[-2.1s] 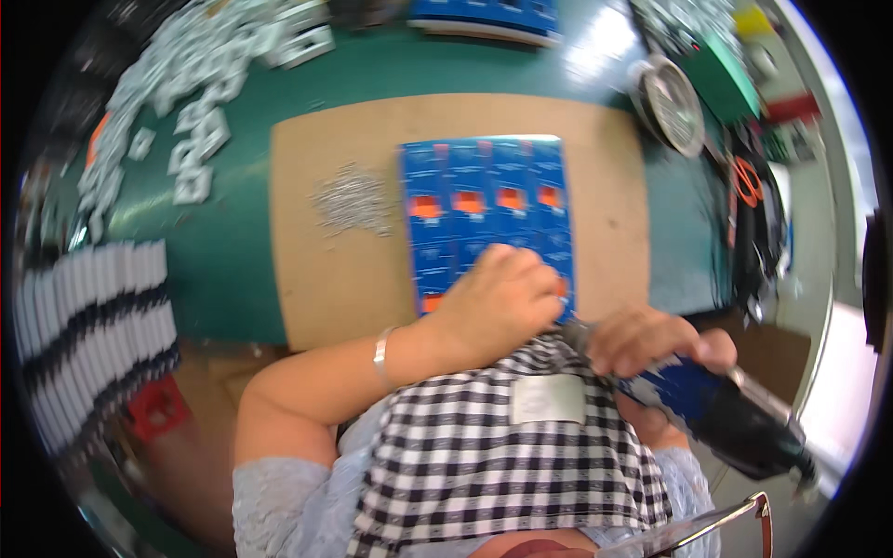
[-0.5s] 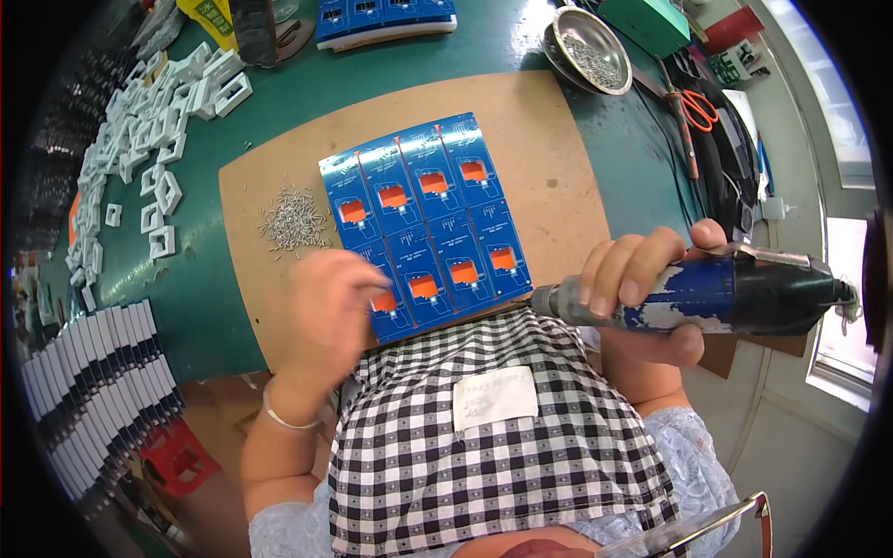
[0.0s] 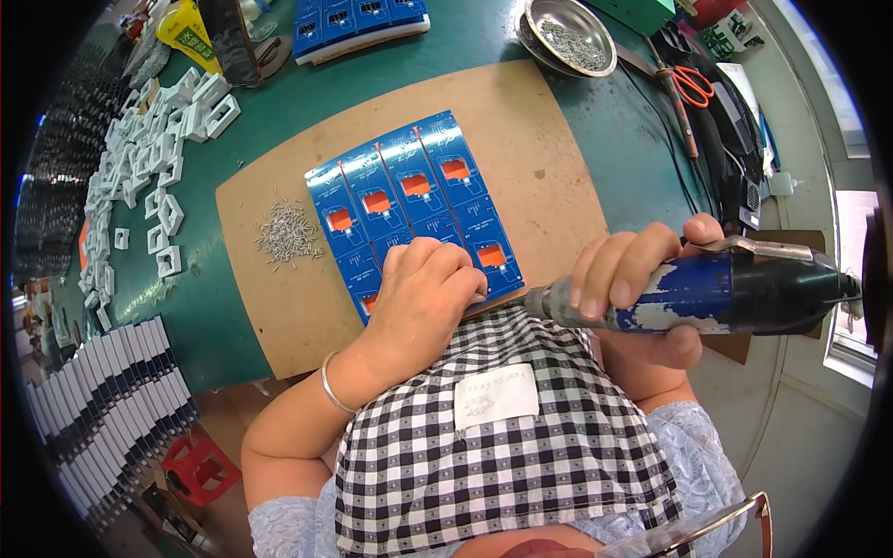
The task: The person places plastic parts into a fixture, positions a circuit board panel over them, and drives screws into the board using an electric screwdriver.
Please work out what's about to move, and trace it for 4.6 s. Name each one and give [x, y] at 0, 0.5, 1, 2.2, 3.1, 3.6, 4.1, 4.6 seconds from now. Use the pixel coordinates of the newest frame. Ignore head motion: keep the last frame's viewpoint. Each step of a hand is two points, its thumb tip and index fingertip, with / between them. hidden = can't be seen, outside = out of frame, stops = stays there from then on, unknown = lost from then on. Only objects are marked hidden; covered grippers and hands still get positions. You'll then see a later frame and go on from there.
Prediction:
blue and black electric screwdriver: [705, 294] [666, 320] [597, 353] [668, 229] [679, 258] [601, 317] [570, 364] [529, 332]
left hand: [467, 297]/[477, 289] [476, 308]/[480, 289] [497, 306]/[493, 286] [298, 274]/[292, 269] [448, 318]/[448, 306] [458, 317]/[448, 305] [462, 319]/[447, 306] [472, 316]/[459, 299]
right hand: [693, 357]/[697, 191] [602, 378]/[636, 231] [545, 418]/[567, 273] [709, 257]/[667, 134] [692, 300]/[653, 156] [523, 392]/[533, 228] [483, 417]/[502, 286] [478, 398]/[483, 260]

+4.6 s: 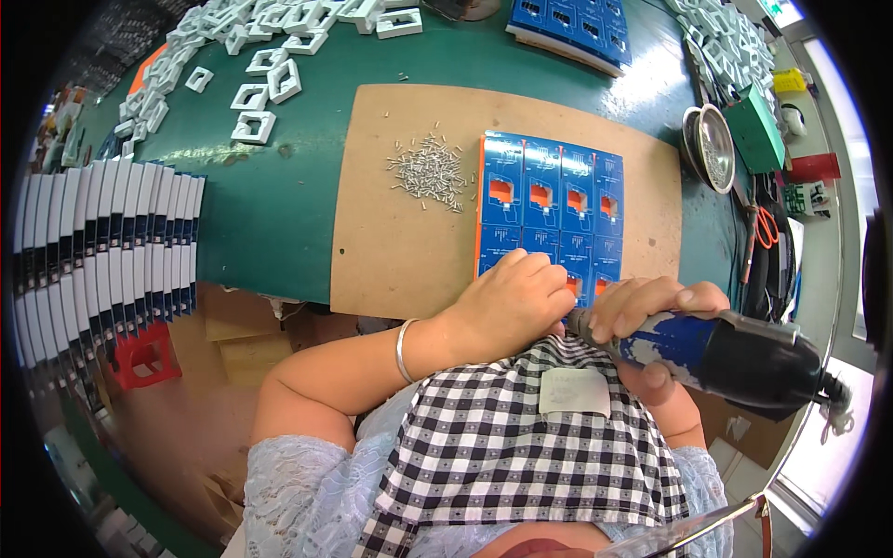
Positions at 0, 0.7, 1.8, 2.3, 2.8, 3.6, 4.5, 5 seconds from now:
blue and black electric screwdriver: [700, 352] [729, 334] [727, 367] [712, 363] [686, 382] [722, 306] [722, 336] [717, 341]
left hand: [554, 330]/[556, 311] [389, 190]/[388, 180] [525, 315]/[530, 307] [529, 321]/[538, 307] [545, 325]/[540, 312] [401, 198]/[402, 187] [495, 318]/[505, 310] [504, 319]/[507, 312]
right hand: [634, 393]/[684, 295] [730, 373]/[746, 260] [681, 406]/[727, 303] [637, 401]/[699, 300] [609, 425]/[669, 324] [738, 328]/[729, 238] [718, 369]/[720, 254] [700, 384]/[715, 256]

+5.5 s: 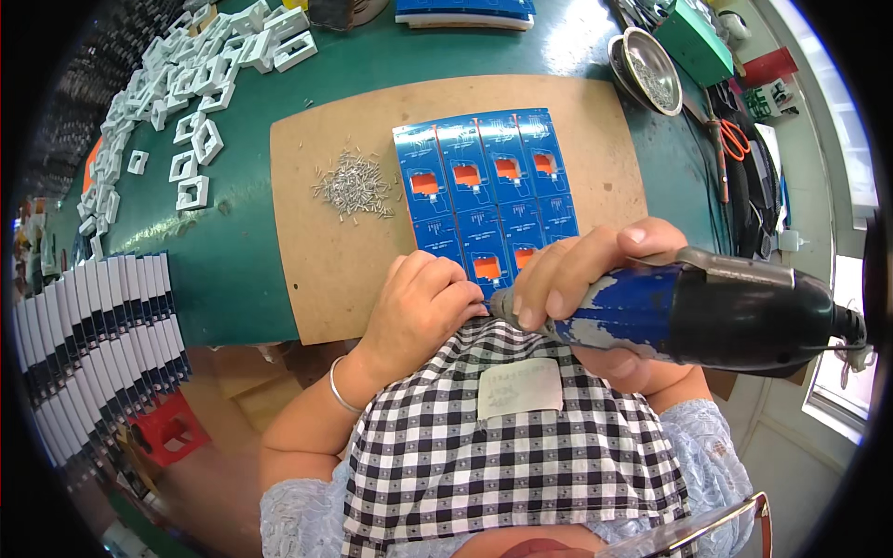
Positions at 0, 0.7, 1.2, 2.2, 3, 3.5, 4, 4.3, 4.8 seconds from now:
blue and black electric screwdriver: [664, 312] [603, 342] [663, 224] [668, 278] [602, 323] [592, 303] [576, 333] [545, 353] [556, 291]
left hand: [476, 308]/[472, 298] [490, 311]/[478, 297] [449, 294]/[445, 280] [429, 315]/[429, 304] [442, 314]/[435, 301] [444, 313]/[438, 304] [447, 313]/[439, 301] [454, 322]/[441, 301] [456, 321]/[446, 296]
right hand: [589, 393]/[619, 228] [540, 423]/[562, 283] [701, 247]/[648, 139] [677, 328]/[641, 173] [542, 418]/[559, 246] [567, 389]/[560, 175] [503, 389]/[514, 226] [479, 418]/[493, 279] [511, 359]/[512, 189]

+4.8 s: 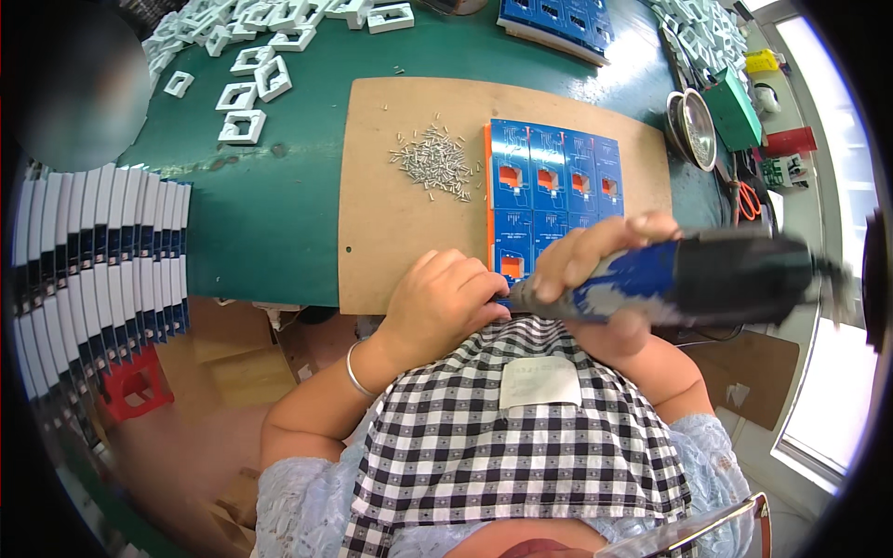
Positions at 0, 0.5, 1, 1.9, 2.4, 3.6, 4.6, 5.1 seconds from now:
blue and black electric screwdriver: [663, 283] [724, 294] [724, 294] [704, 318] [682, 314] [707, 282] [714, 280] [714, 262]
left hand: [499, 315]/[500, 289] [419, 201]/[419, 194] [495, 297]/[506, 290] [507, 304]/[516, 290] [519, 307]/[521, 292] [389, 160]/[392, 150] [452, 263]/[469, 255] [477, 262]/[476, 252]
right hand: [626, 333]/[630, 200] [732, 333]/[728, 215] [731, 319]/[718, 219] [623, 364]/[678, 249] [613, 375]/[651, 264] [709, 310]/[695, 210] [715, 311]/[695, 208] [721, 289]/[694, 194]

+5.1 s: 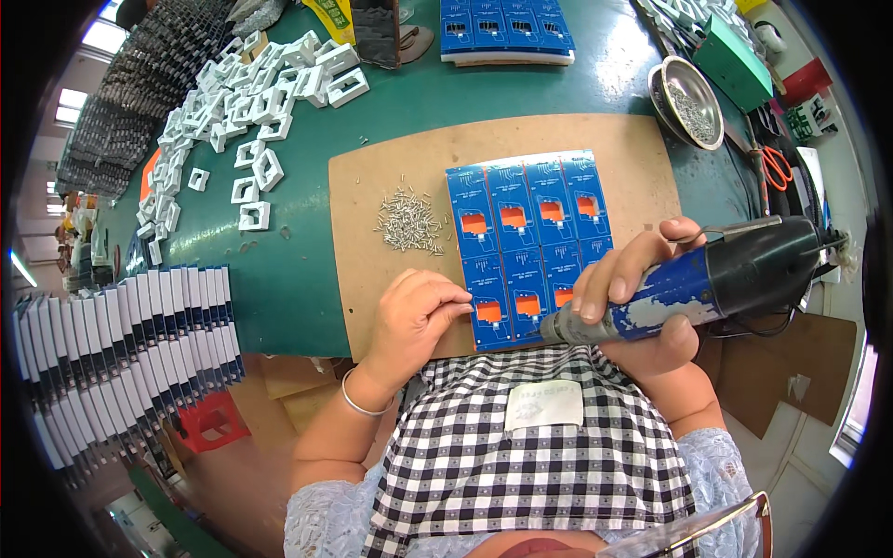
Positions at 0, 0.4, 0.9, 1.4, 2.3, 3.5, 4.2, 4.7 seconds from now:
blue and black electric screwdriver: [687, 290] [666, 270] [585, 247] [555, 271] [538, 287] [696, 235] [736, 260] [729, 249]
left hand: [466, 305]/[461, 297] [471, 299]/[466, 292] [486, 296]/[479, 288] [491, 298]/[484, 290] [490, 300]/[483, 291] [326, 344]/[305, 331] [328, 189]/[325, 165] [356, 185]/[354, 178]
right hand: [690, 328]/[661, 202] [666, 322]/[650, 181] [556, 305]/[552, 145] [509, 345]/[516, 186] [486, 349]/[491, 198] [726, 265]/[687, 129] [774, 295]/[742, 163] [762, 287]/[723, 152]

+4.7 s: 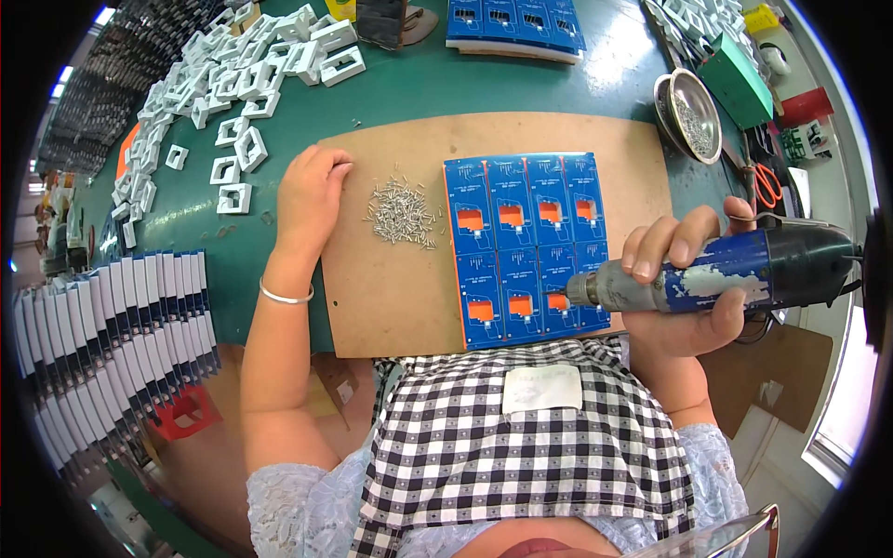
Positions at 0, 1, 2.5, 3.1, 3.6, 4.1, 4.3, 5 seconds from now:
blue and black electric screwdriver: [728, 272] [702, 290] [675, 241] [716, 289] [715, 291] [680, 280] [662, 293] [646, 234]
left hand: [348, 169]/[346, 162] [487, 295]/[488, 284] [369, 225]/[366, 221] [485, 296]/[493, 286] [484, 305]/[498, 288] [496, 292]/[495, 281] [498, 290]/[495, 279] [468, 263]/[473, 254]
right hand: [756, 311]/[732, 181] [691, 348]/[691, 184] [690, 266]/[669, 168] [712, 320]/[702, 203] [701, 327]/[692, 201] [631, 341]/[644, 203] [579, 348]/[626, 218] [588, 274]/[604, 177]

